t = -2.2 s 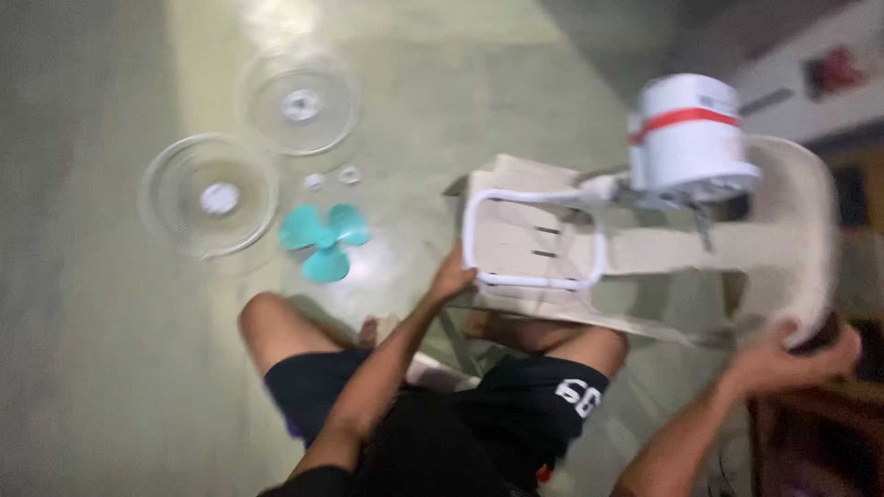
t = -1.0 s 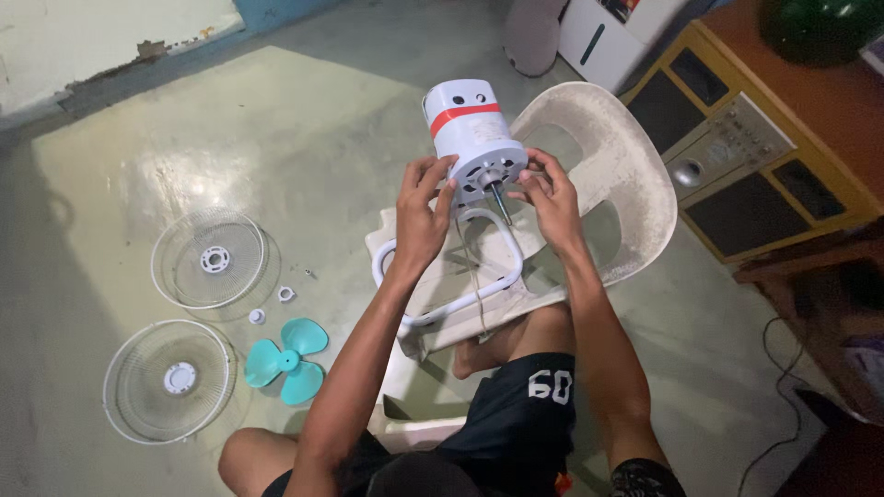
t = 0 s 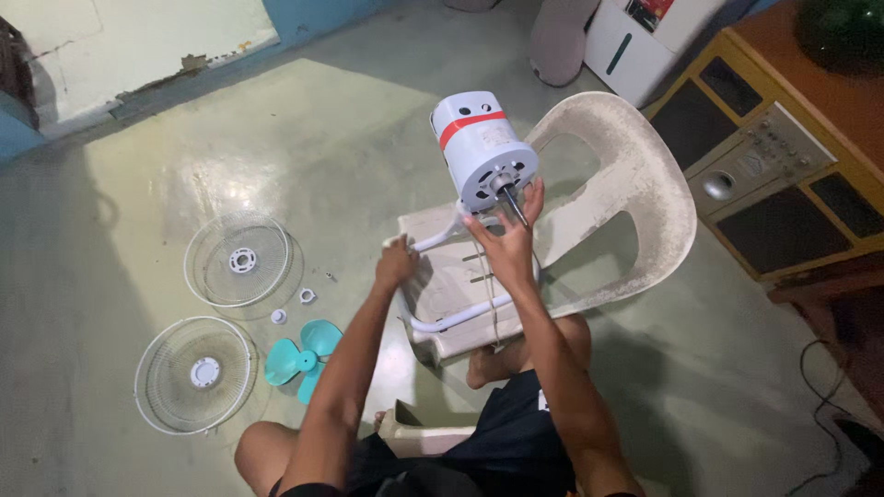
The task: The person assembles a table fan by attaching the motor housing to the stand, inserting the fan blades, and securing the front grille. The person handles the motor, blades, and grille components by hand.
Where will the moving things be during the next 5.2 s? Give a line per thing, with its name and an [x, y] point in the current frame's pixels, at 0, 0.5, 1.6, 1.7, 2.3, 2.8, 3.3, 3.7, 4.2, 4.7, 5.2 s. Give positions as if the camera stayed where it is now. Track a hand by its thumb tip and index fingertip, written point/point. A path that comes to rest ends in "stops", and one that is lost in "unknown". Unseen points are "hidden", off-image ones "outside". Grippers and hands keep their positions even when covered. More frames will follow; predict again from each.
white motor cover with red stripe: [474, 133] [455, 143] [456, 206] [451, 214] [436, 218] [421, 223] [384, 238] [339, 255] [293, 289] [320, 322] [290, 297]
fan motor on white tubular stand: [481, 200] [474, 202] [456, 254] [458, 257] [449, 259] [478, 232] [456, 226] [443, 231] [448, 232] [453, 178] [453, 178]
worn white plastic chair: [566, 228] [566, 228] [566, 228] [566, 228] [566, 228] [566, 228] [566, 228] [566, 228] [566, 228] [566, 228] [548, 235]
left hand: [418, 252]/[403, 233] [411, 293]/[405, 280] [450, 330]/[427, 332] [447, 328]/[420, 322] [433, 282]/[374, 181] [415, 270]/[373, 196] [389, 287]/[333, 218] [343, 303]/[294, 234] [274, 321]/[255, 290] [275, 368]/[297, 322] [268, 320]/[278, 305]
right hand: [467, 221]/[540, 178] [457, 203]/[530, 157] [499, 239]/[496, 190] [499, 246]/[488, 196] [488, 245]/[474, 186] [488, 241]/[475, 190] [483, 245]/[474, 181] [485, 242]/[475, 187] [500, 241]/[498, 197] [607, 301]/[636, 303] [637, 271]/[619, 278]

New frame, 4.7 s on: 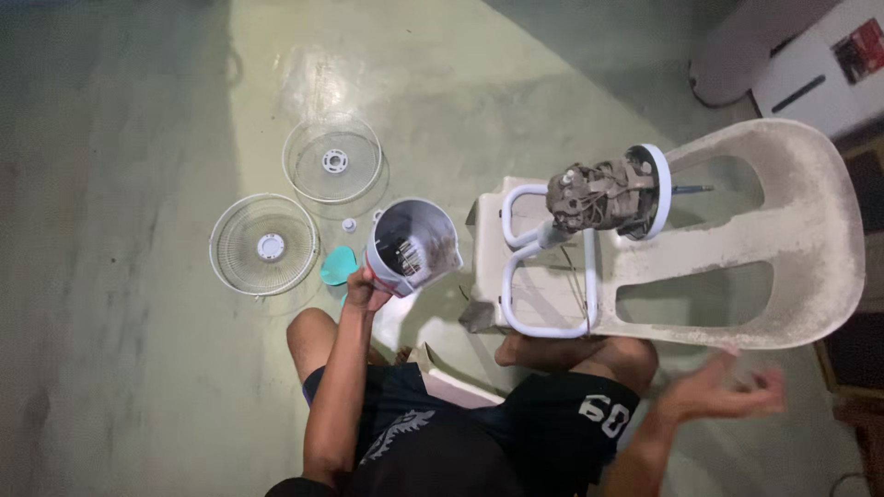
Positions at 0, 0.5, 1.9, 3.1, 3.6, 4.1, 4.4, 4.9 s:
white motor cover with red stripe: [414, 246] [389, 210] [429, 204] [445, 212] stops
worn white plastic chair: [663, 254] [657, 248] [647, 253] [703, 231] stops
left hand: [367, 272]/[395, 237] [369, 224]/[376, 214] [438, 212]/[401, 207] [429, 267]/[428, 260] [461, 294]/[463, 283] [470, 301]/[474, 301] [491, 309]/[504, 266] [550, 252]/[547, 216]
right hand: [725, 343]/[759, 360] [762, 325]/[734, 324] [793, 332]/[771, 324] [645, 318]/[677, 320] [504, 273]/[504, 267] [517, 266]/[511, 272] [534, 276]/[567, 253] [663, 242]/[677, 228]

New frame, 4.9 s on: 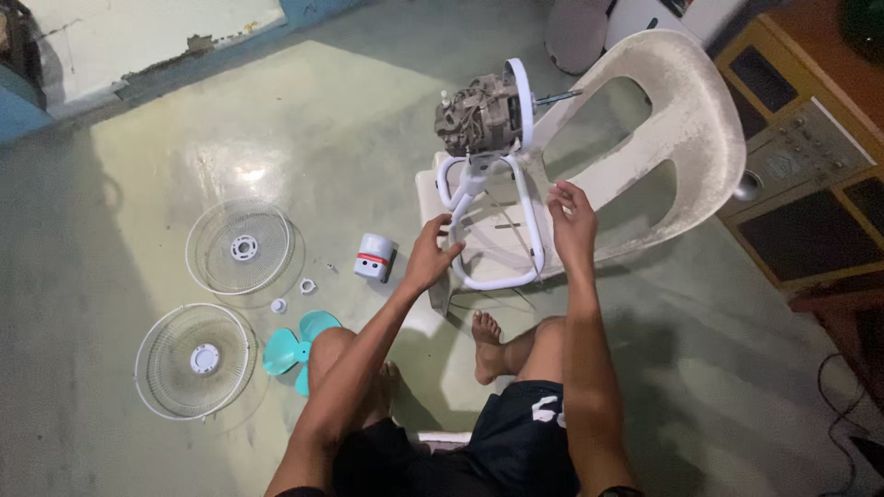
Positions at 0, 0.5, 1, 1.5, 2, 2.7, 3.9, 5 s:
white motor cover with red stripe: [376, 257] [376, 257] [376, 257] [376, 257] [376, 257] [376, 257] [376, 257] [356, 254]
fan motor on white tubular stand: [479, 142] [477, 141] [484, 117] [481, 151] [499, 190] [497, 150] [493, 167] [549, 211]
worn white plastic chair: [594, 188] [594, 188] [594, 188] [594, 188] [594, 188] [596, 195] [579, 202] [570, 224]
left hand: [463, 245]/[449, 215] [494, 196]/[457, 155] [487, 151]/[476, 135] [486, 175]/[488, 148] [501, 202]/[501, 172] [498, 173]/[486, 157] [483, 197]/[463, 173] [261, 240]/[257, 231]
right hand: [553, 201]/[559, 186] [562, 136]/[553, 115] [546, 170]/[540, 148] [539, 221]/[534, 209] [535, 231]/[529, 217] [629, 235]/[627, 241] [621, 249]/[647, 251] [351, 275]/[360, 265]

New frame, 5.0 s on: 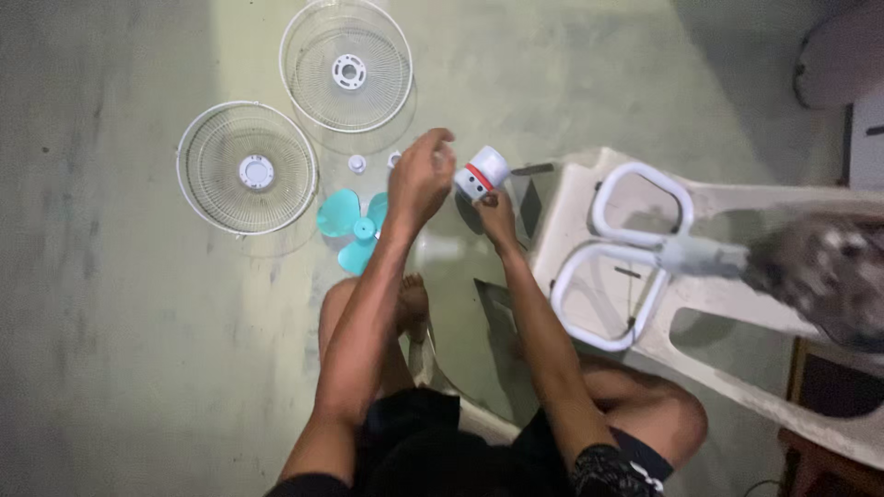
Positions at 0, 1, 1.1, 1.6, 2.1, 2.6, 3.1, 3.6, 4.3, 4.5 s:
white motor cover with red stripe: [482, 173] [472, 183] [476, 181] [459, 157] [462, 149] [462, 149] [462, 149] [465, 156] [530, 163] [574, 209]
left hand: [450, 149]/[450, 132] [430, 129]/[426, 110] [443, 134]/[440, 114] [501, 145]/[500, 128] [513, 122]/[506, 113] [492, 148]/[489, 139] [509, 150]/[505, 139] [505, 155]/[506, 139] [497, 201]/[511, 108] [524, 236]/[549, 139]
right hand: [474, 201]/[485, 194] [484, 176]/[481, 177] [484, 177]/[481, 178] [476, 155]/[477, 140] [404, 174]/[409, 174] [422, 159]/[424, 144] [420, 160]/[419, 143] [479, 149]/[497, 140] [554, 173]/[561, 162] [605, 206]/[604, 191]

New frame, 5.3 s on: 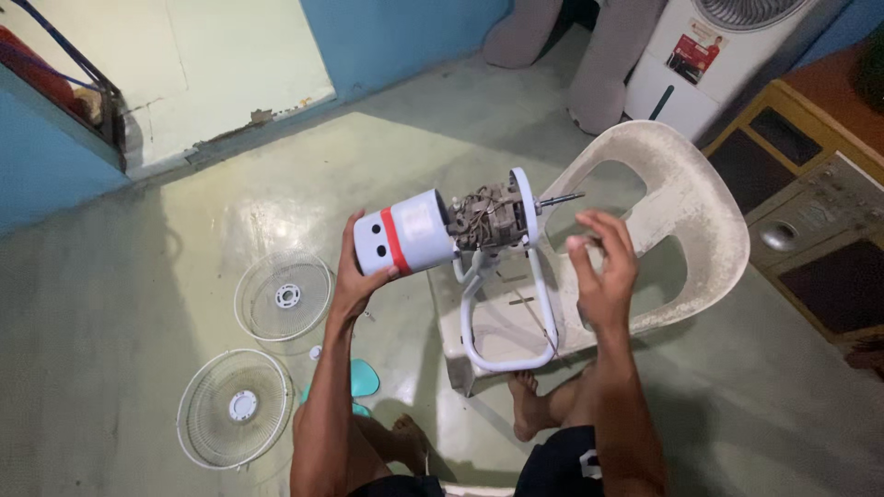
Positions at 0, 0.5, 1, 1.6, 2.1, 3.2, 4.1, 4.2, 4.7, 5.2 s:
white motor cover with red stripe: [403, 236] [407, 233] [442, 228] [426, 256] [448, 317] [499, 311] stops
fan motor on white tubular stand: [488, 232] [488, 232] [502, 232] [491, 234] [491, 236] [488, 237] [495, 236] [497, 237] [512, 238] [511, 237]
left hand: [398, 270]/[362, 211] [394, 260]/[360, 209] [432, 263]/[391, 205] [413, 289]/[377, 241] [436, 345]/[419, 287] [482, 262]/[453, 223] [479, 256]/[465, 223] [479, 255]/[459, 217] [499, 247]/[470, 208] [470, 253]/[463, 207]
right hand: [572, 241]/[577, 218] [549, 229]/[588, 186] [524, 253]/[540, 189] [526, 229]/[524, 187] [533, 230]/[528, 200] [544, 191]/[515, 179] [541, 202]/[520, 190] [542, 202]/[522, 188] [565, 211]/[534, 187] [558, 191]/[523, 185]

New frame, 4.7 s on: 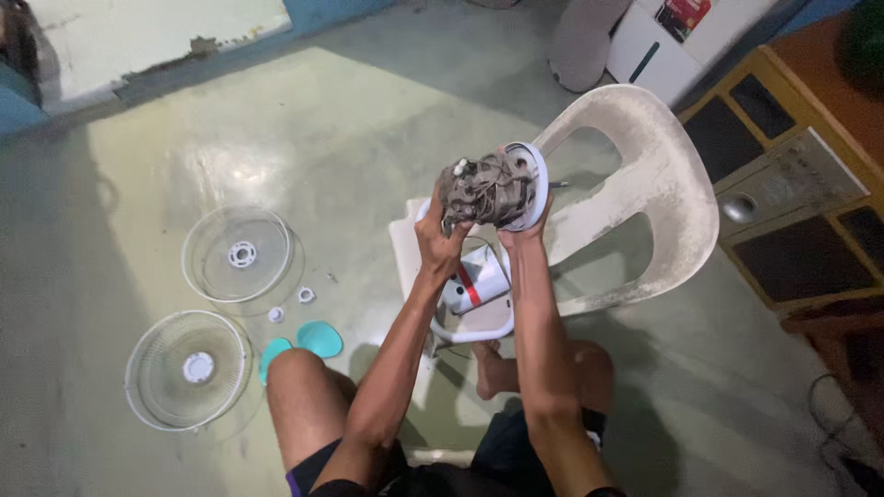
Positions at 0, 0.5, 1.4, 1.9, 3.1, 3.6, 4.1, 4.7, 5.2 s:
white motor cover with red stripe: [475, 280] [475, 280] [475, 280] [475, 280] [460, 302] [364, 221] [426, 187] [455, 178] [460, 177]
fan motor on white tubular stand: [489, 203] [488, 202] [473, 200] [477, 201] [495, 201] [495, 201] [495, 201] [517, 212] [482, 219]
left hand: [474, 214]/[444, 170] [443, 221]/[437, 169] [423, 200]/[433, 162] [428, 200]/[436, 162] [449, 363]/[418, 274] [354, 280]/[311, 201] [406, 238]/[372, 150] [434, 226]/[402, 141] [439, 228]/[400, 145]
right hand: [547, 174]/[514, 147] [540, 153]/[503, 145] [522, 153]/[495, 143] [526, 160]/[500, 146] [499, 305]/[494, 294] [554, 249]/[545, 237] [542, 186]/[542, 163] [538, 192]/[537, 168] [566, 183]/[570, 170]

